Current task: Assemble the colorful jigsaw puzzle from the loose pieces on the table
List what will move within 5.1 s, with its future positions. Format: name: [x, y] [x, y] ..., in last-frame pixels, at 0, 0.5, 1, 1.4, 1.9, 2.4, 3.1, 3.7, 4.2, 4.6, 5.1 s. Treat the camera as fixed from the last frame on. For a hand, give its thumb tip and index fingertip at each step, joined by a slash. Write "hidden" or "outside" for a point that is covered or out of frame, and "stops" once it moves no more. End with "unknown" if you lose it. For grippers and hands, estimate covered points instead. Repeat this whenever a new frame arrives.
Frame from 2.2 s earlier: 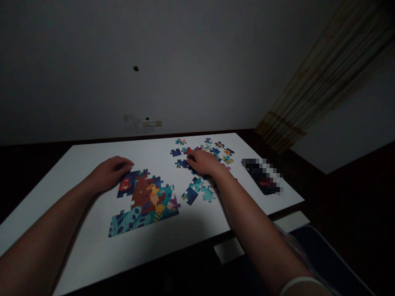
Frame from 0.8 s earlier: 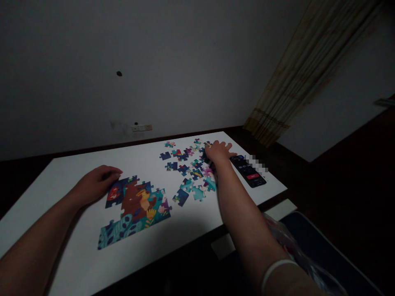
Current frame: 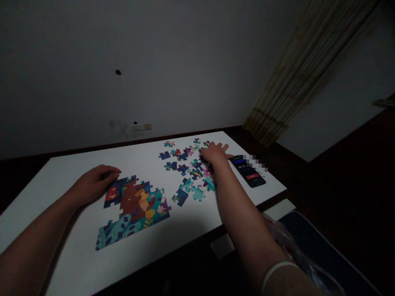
right hand: [203, 148]/[210, 146] [206, 148]/[215, 146] [200, 148]/[202, 146] [200, 156]/[198, 151] [208, 128]/[205, 131] [229, 178]/[224, 174] [215, 171]/[213, 167] [214, 172]/[213, 166] [217, 172]/[213, 170] [218, 172]/[217, 169] [213, 173]/[212, 170]

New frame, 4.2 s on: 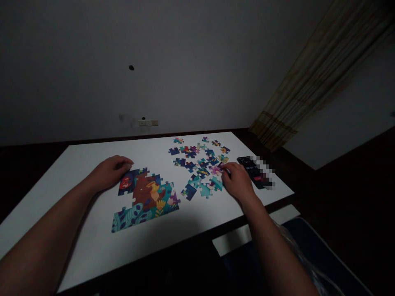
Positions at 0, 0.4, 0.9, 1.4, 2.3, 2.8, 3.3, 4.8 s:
right hand: [224, 171]/[220, 169] [225, 172]/[223, 169] [220, 172]/[219, 169] [212, 178]/[215, 167] [211, 160]/[216, 153] [218, 155]/[224, 152] [215, 155]/[222, 151] [211, 149]/[216, 146]

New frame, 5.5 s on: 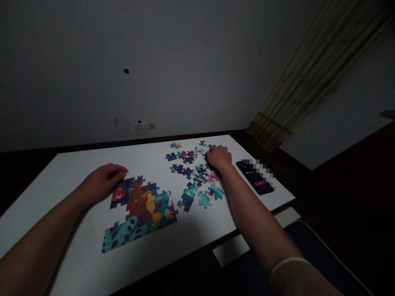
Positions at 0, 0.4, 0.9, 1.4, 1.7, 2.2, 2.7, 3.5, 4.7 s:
right hand: [209, 151]/[211, 150] [209, 152]/[208, 149] [208, 153]/[209, 150] [209, 151]/[206, 148] [201, 156]/[197, 157] [190, 165]/[188, 158] [194, 163]/[191, 164] [190, 182]/[184, 171] [191, 182]/[188, 173]

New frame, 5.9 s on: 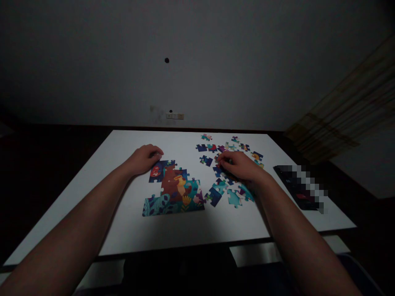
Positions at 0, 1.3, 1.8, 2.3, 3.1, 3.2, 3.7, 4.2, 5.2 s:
dark blue puzzle piece: [206, 160] [217, 151] [205, 163] stops
right hand: [221, 163]/[217, 164] [223, 151]/[221, 147] [211, 160]/[207, 158] [209, 162]/[206, 161] [243, 151]/[252, 149] [243, 151]/[253, 150] [243, 151]/[252, 149] [230, 154]/[235, 150] [236, 155]/[232, 150]

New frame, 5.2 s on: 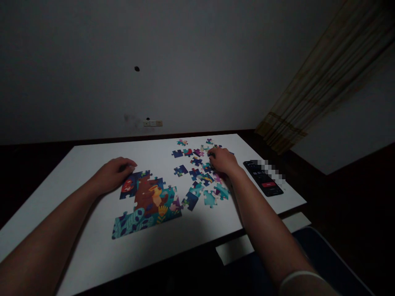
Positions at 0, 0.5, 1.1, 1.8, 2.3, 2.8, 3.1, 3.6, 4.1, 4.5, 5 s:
right hand: [211, 157]/[208, 153] [220, 153]/[224, 149] [224, 151]/[229, 150] [220, 153]/[223, 149] [226, 152]/[230, 151] [224, 151]/[229, 150] [224, 152]/[229, 151] [223, 152]/[229, 152] [224, 152]/[229, 151] [221, 152]/[227, 151] [217, 155]/[220, 151]

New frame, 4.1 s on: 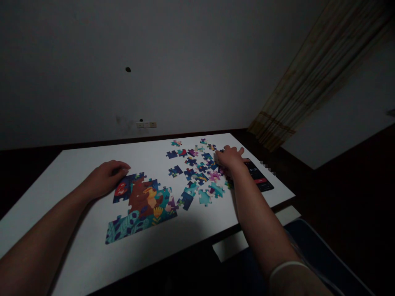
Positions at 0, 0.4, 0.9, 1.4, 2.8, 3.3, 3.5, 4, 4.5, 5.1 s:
yellow and navy puzzle piece: hidden hidden hidden [216, 150] [217, 151] [167, 172] [160, 176] [160, 180] [158, 172] [159, 173]
right hand: [218, 151]/[223, 150] [215, 152]/[221, 150] [211, 155]/[214, 151] [216, 156]/[214, 148] [214, 154]/[215, 143] [166, 167]/[163, 164] [161, 171]/[155, 170] [160, 174]/[154, 174] [163, 167]/[155, 169] [163, 169]/[157, 163]

